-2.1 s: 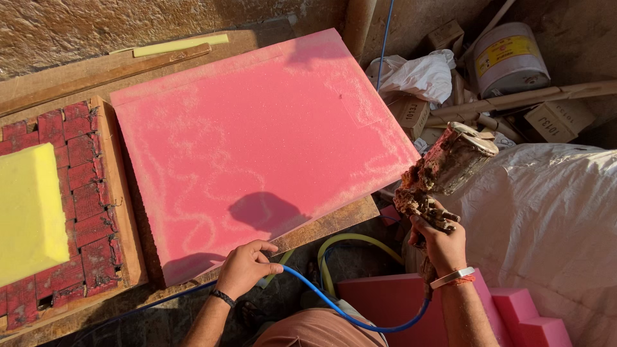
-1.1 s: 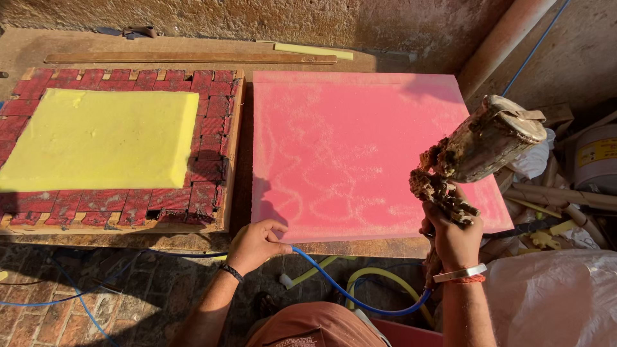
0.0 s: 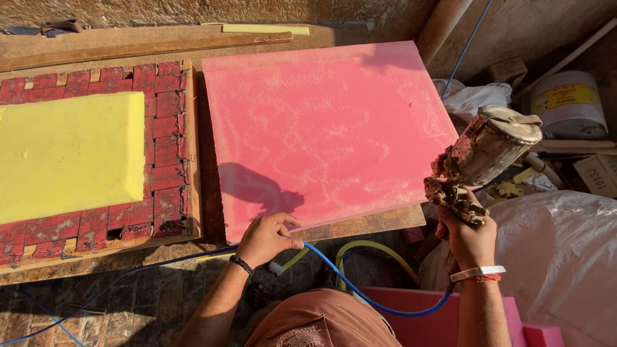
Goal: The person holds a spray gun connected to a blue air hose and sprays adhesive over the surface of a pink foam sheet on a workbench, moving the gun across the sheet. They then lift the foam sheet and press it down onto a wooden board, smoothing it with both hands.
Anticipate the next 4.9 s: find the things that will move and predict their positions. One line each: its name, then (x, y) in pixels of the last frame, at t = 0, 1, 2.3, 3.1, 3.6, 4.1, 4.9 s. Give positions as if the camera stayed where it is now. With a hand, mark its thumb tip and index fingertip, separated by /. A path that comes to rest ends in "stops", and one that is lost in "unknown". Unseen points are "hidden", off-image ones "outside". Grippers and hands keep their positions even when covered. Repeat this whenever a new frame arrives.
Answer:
glue-crusted spray gun: (469, 173) (427, 81) (491, 110) (525, 164) (529, 154) (539, 135) (392, 145)
blue air hose: (362, 295) (355, 232) (396, 241) (409, 270) (409, 262) (408, 248) (347, 277)
left hand: (302, 244)/(297, 226) (285, 227)/(275, 214) (325, 225)/(316, 213) (340, 234)/(330, 221) (334, 231)/(325, 219) (333, 225)/(323, 213) (288, 247)/(280, 232)
right hand: (440, 204)/(446, 187) (405, 120)/(407, 104) (461, 142)/(465, 124) (493, 187)/(503, 173) (494, 177)/(505, 159) (503, 159)/(517, 141) (384, 182)/(384, 162)

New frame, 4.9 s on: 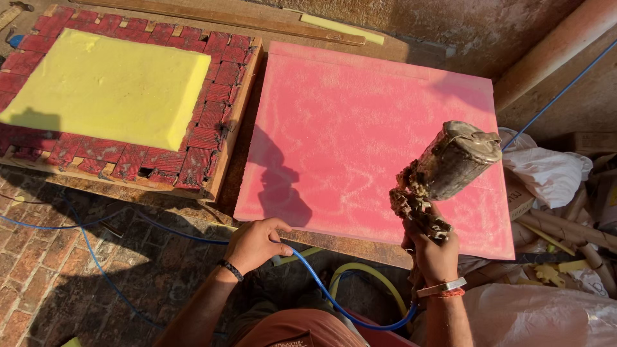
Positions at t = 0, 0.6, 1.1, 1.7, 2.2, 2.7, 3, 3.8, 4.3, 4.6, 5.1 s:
glue-crusted spray gun: (432, 187) (395, 221) (366, 188) (363, 216) (356, 156) (381, 128) (455, 169) (559, 287) (536, 319) (616, 344) (383, 232)
blue air hose: (335, 304) (271, 295) (257, 295) (258, 316) (257, 282) (265, 266) (291, 280) (351, 344) outside outside outside
left hand: (290, 250)/(288, 233) (251, 256)/(252, 235) (223, 241)/(221, 220) (233, 252)/(238, 234) (224, 238)/(224, 220) (223, 232)/(221, 216) (246, 245)/(247, 230) (303, 275)/(304, 253) (318, 308)/(321, 285) (320, 300)/(319, 278) (250, 290)/(250, 263)
right hand: (409, 222)/(417, 202) (366, 254)/(376, 239) (334, 222)/(346, 202) (333, 250)/(348, 230) (326, 196)/(342, 172) (344, 166)/(356, 145) (408, 197)/(425, 181) (503, 295)/(523, 281) (494, 345)/(512, 322) outside/(581, 338) (366, 273)/(370, 261)

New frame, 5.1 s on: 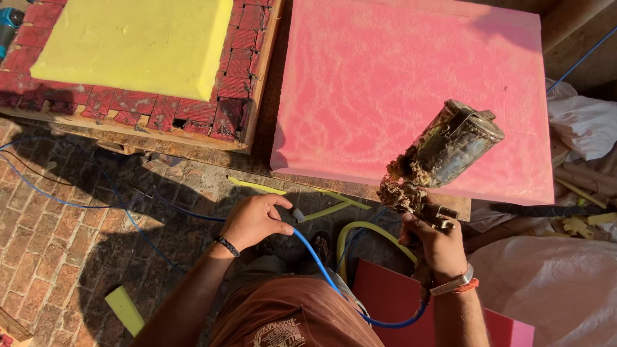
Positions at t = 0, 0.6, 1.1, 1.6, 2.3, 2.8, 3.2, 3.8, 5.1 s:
glue-crusted spray gun: (426, 173) (350, 97) (266, 51) (160, 16) outside outside outside (13, 11) outside
blue air hose: (333, 284) (223, 231) (145, 207) (84, 165) outside outside outside outside outside
left hand: (290, 231)/(288, 208) (169, 204)/(163, 184) (93, 194)/(95, 178) (15, 144)/(16, 128) outside outside outside outside outside
right hand: (408, 214)/(410, 204) (310, 135)/(324, 112) (225, 94)/(244, 70) (137, 60)/(153, 44) (18, 23)/(32, 15) outside outside outside/(29, 35) outside

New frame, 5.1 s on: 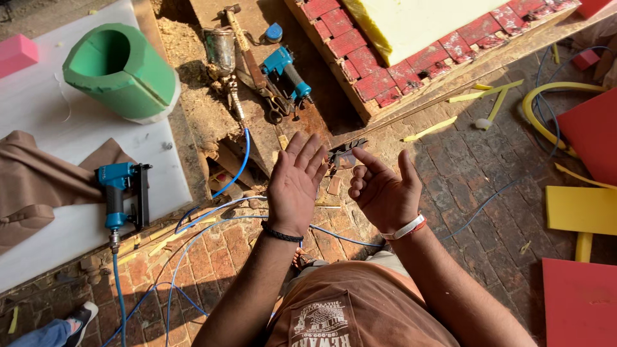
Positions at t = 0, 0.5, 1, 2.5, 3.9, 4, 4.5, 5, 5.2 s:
left hand: (279, 151)/(302, 130) (454, 166)/(458, 179) (465, 131)/(483, 170) outside (525, 78)/(502, 83) (511, 84)/(487, 88) (374, 114)/(355, 118) (326, 132)/(290, 126) (331, 135)/(295, 131)
right hand: (407, 149)/(356, 151) (488, 169)/(445, 146) (470, 172)/(460, 141) outside (531, 50)/(522, 28) (532, 47)/(525, 24) (523, 50)/(542, 27) (534, 43)/(560, 18) (539, 44)/(561, 13)

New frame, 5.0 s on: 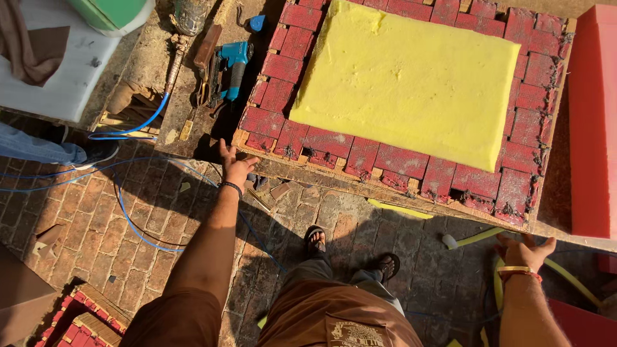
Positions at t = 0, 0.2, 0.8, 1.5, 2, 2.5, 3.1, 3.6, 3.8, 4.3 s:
large pink foam sheet: (596, 125) (596, 125) (596, 125) (596, 125) (596, 125) (596, 125) (596, 125) outside outside outside
left hand: (247, 160)/(221, 132) (249, 166)/(223, 139) (237, 179)/(217, 168) (598, 304)/outside outside outside outside outside outside outside
right hand: (508, 231)/(559, 227) (512, 236)/(563, 224) (534, 258)/(563, 254) outside outside outside outside outside outside unknown

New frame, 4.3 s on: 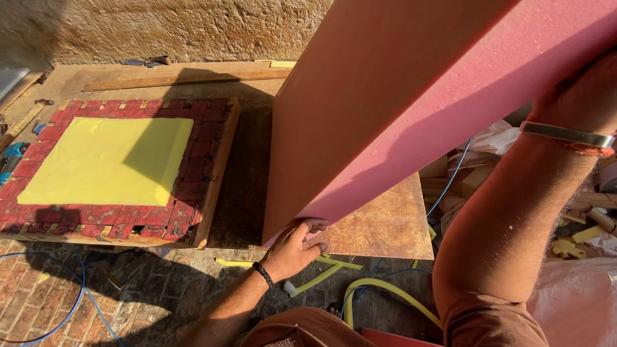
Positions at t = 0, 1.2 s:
large pink foam sheet: (395, 106) (208, 85)
left hand: (321, 247)/(321, 225) outside
right hand: outside/(601, 26) (290, 136)/(292, 150)

